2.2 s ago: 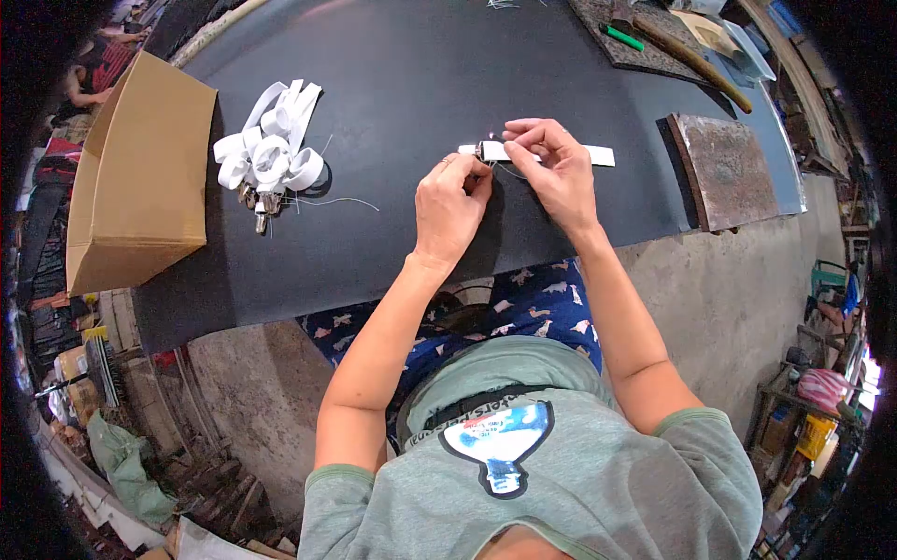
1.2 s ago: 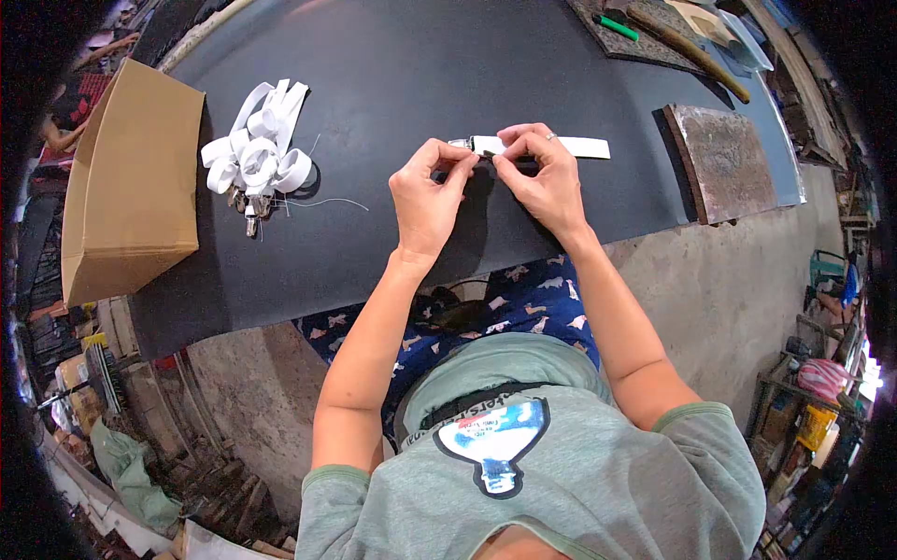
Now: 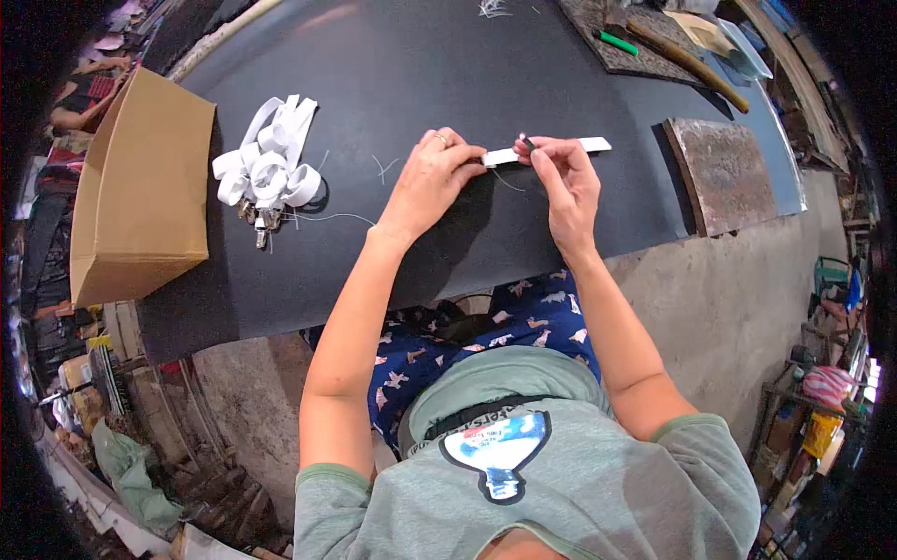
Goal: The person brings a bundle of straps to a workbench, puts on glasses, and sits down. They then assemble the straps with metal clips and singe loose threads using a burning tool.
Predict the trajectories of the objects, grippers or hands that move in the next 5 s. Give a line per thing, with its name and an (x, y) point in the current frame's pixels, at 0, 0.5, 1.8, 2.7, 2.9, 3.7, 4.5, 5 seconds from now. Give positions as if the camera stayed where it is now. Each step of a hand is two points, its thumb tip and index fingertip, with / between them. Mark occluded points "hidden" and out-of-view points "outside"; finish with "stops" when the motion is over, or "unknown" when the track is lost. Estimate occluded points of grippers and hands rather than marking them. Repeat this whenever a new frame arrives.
thin burning stick with glowing tip: (528, 144) (525, 138) (488, 168) (496, 180) (494, 182) (511, 158) (538, 136) (552, 131)
left hand: (476, 168)/(479, 151) (475, 169)/(472, 160) (461, 159)/(457, 165) (472, 188)/(467, 184) (470, 186)/(464, 180) (409, 176)/(398, 147) (463, 272)/(400, 203) (484, 85)/(417, 57)
right hand: (536, 153)/(537, 153) (534, 143)/(529, 147) (496, 173)/(507, 169) (507, 184)/(515, 181) (507, 186)/(515, 182) (519, 165)/(525, 169) (549, 142)/(543, 147) (563, 138)/(556, 143)

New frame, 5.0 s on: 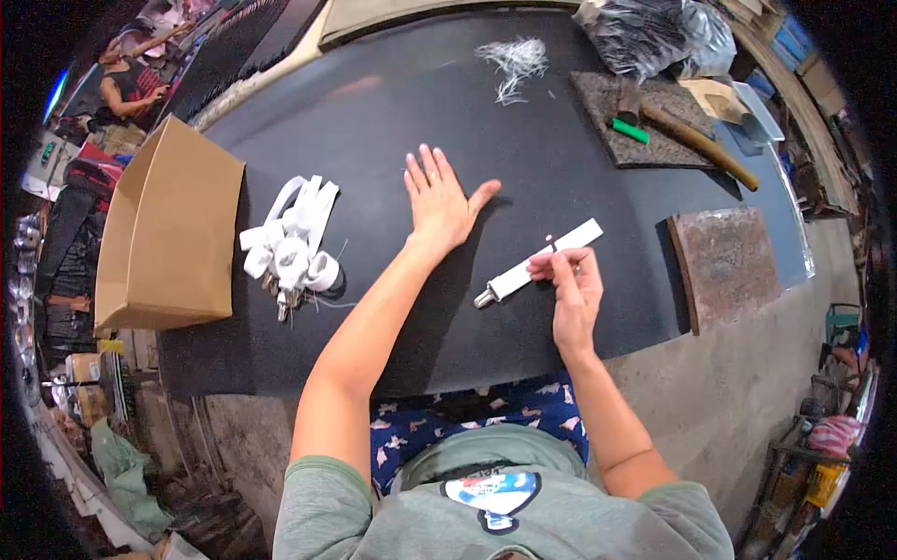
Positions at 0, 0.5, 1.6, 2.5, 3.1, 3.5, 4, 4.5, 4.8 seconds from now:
white strap with metal clip: (535, 265) (535, 265) (118, 193) hidden hidden hidden hidden hidden hidden
white strap with metal clip: (321, 273) (321, 273) (321, 273) (502, 232) (501, 267) (480, 275) stops
thin burning stick with glowing tip: (552, 246) (548, 251) (562, 244) (589, 246) (514, 254) (492, 249) (487, 254) (478, 263) (470, 274)
left hand: (495, 185)/(434, 150) (482, 132)/(479, 113) (125, 192)/(101, 195) (492, 251)/(493, 238) (484, 269)/(476, 261) (469, 300)/(459, 265) (454, 270)/(457, 262) (458, 279)/(457, 275) (455, 284)/(453, 277)
right hand: (562, 254)/(555, 257) (555, 259)/(549, 260) (569, 255)/(561, 258) (594, 258)/(585, 258) (523, 263)/(517, 262) (502, 255)/(500, 257) (495, 256)/(496, 259) (487, 266)/(488, 266) (478, 274)/(485, 276)

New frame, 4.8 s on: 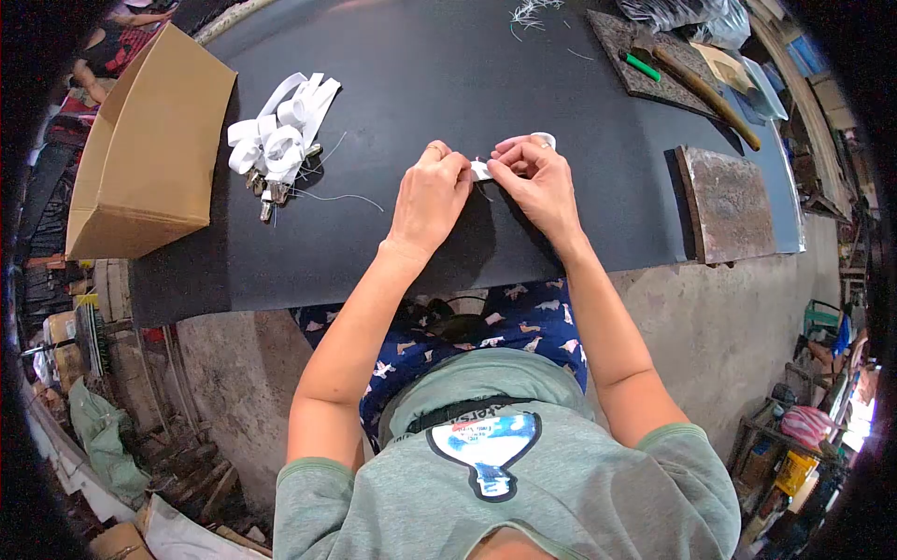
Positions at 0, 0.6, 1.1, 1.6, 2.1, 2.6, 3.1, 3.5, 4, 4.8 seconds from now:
white strap with metal clip: (485, 169) (485, 168) (483, 169) (487, 169) (483, 169) (482, 169) (485, 169) (487, 136) (472, 162) (466, 153)
thin burning stick with glowing tip: (482, 162) (478, 167) (478, 168) (497, 155) (482, 179) (479, 181) (497, 156) (502, 142) (481, 137) (471, 145)
left hand: (464, 174)/(463, 166) (465, 170)/(458, 170) (463, 170)/(456, 169) (473, 192)/(469, 170) (460, 177)/(457, 173) (459, 176)/(454, 172) (463, 190)/(461, 159) (459, 172)/(463, 163) (442, 164)/(447, 152) (450, 163)/(454, 150)
right hand: (491, 162)/(497, 167) (487, 169)/(497, 169) (486, 169)/(496, 169) (505, 159)/(509, 164) (492, 181)/(502, 181) (490, 185)/(501, 184) (504, 163)/(509, 166) (512, 151)/(510, 149) (489, 144)/(497, 148) (477, 156)/(475, 158)

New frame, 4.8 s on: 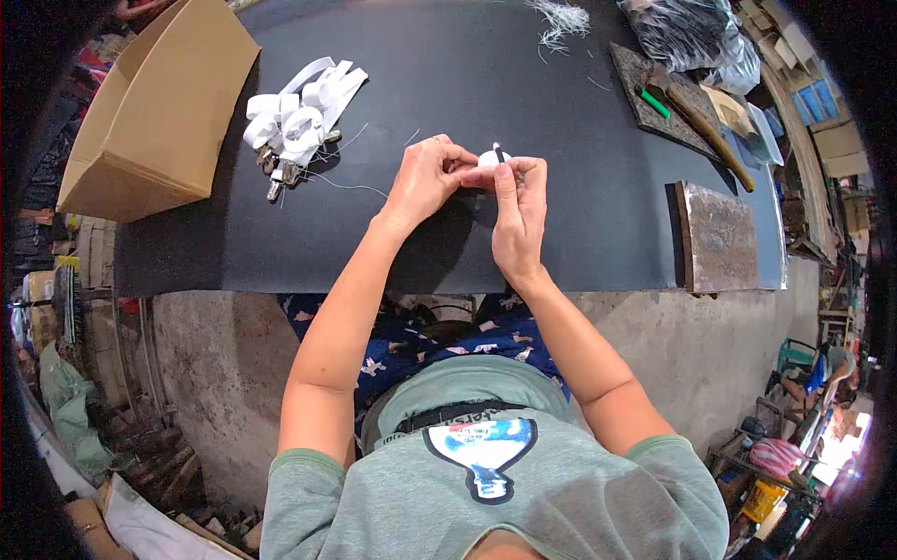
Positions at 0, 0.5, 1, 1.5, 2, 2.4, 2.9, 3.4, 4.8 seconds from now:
white strap with metal clip: (489, 161) (494, 175) (489, 177) (486, 177) (489, 178) stops
thin burning stick with glowing tip: (499, 154) (516, 150) (490, 166) (485, 168) (500, 165) (501, 171) (502, 173) (491, 183) (491, 187)
left hand: (470, 169)/(474, 158) (478, 161)/(470, 157) (476, 159)/(463, 160) (475, 161)/(463, 164) (455, 158)/(448, 151) (480, 183)/(477, 173) (479, 183)/(476, 178) (472, 183)/(467, 179) (476, 188)/(476, 165)
right hand: (505, 166)/(500, 168) (525, 156)/(522, 162) (500, 168)/(507, 172) (495, 172)/(504, 174) (507, 169)/(512, 173) (511, 175)/(516, 180) (509, 179)/(515, 182) (501, 189)/(510, 188) (499, 191)/(509, 192)

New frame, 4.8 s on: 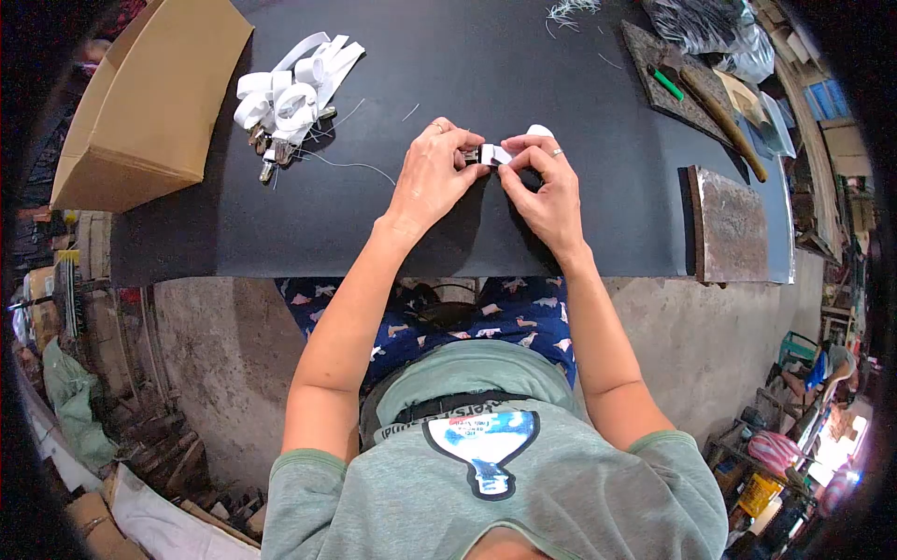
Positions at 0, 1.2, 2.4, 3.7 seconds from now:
white strap with metal clip: hidden hidden (539, 128) (506, 151)
thin burning stick with glowing tip: (496, 164) (566, 139) (616, 142) (544, 105)
right hand: (504, 169)/(515, 170) (570, 150)/(565, 147) (616, 154)/(606, 152) (555, 112)/(542, 117)

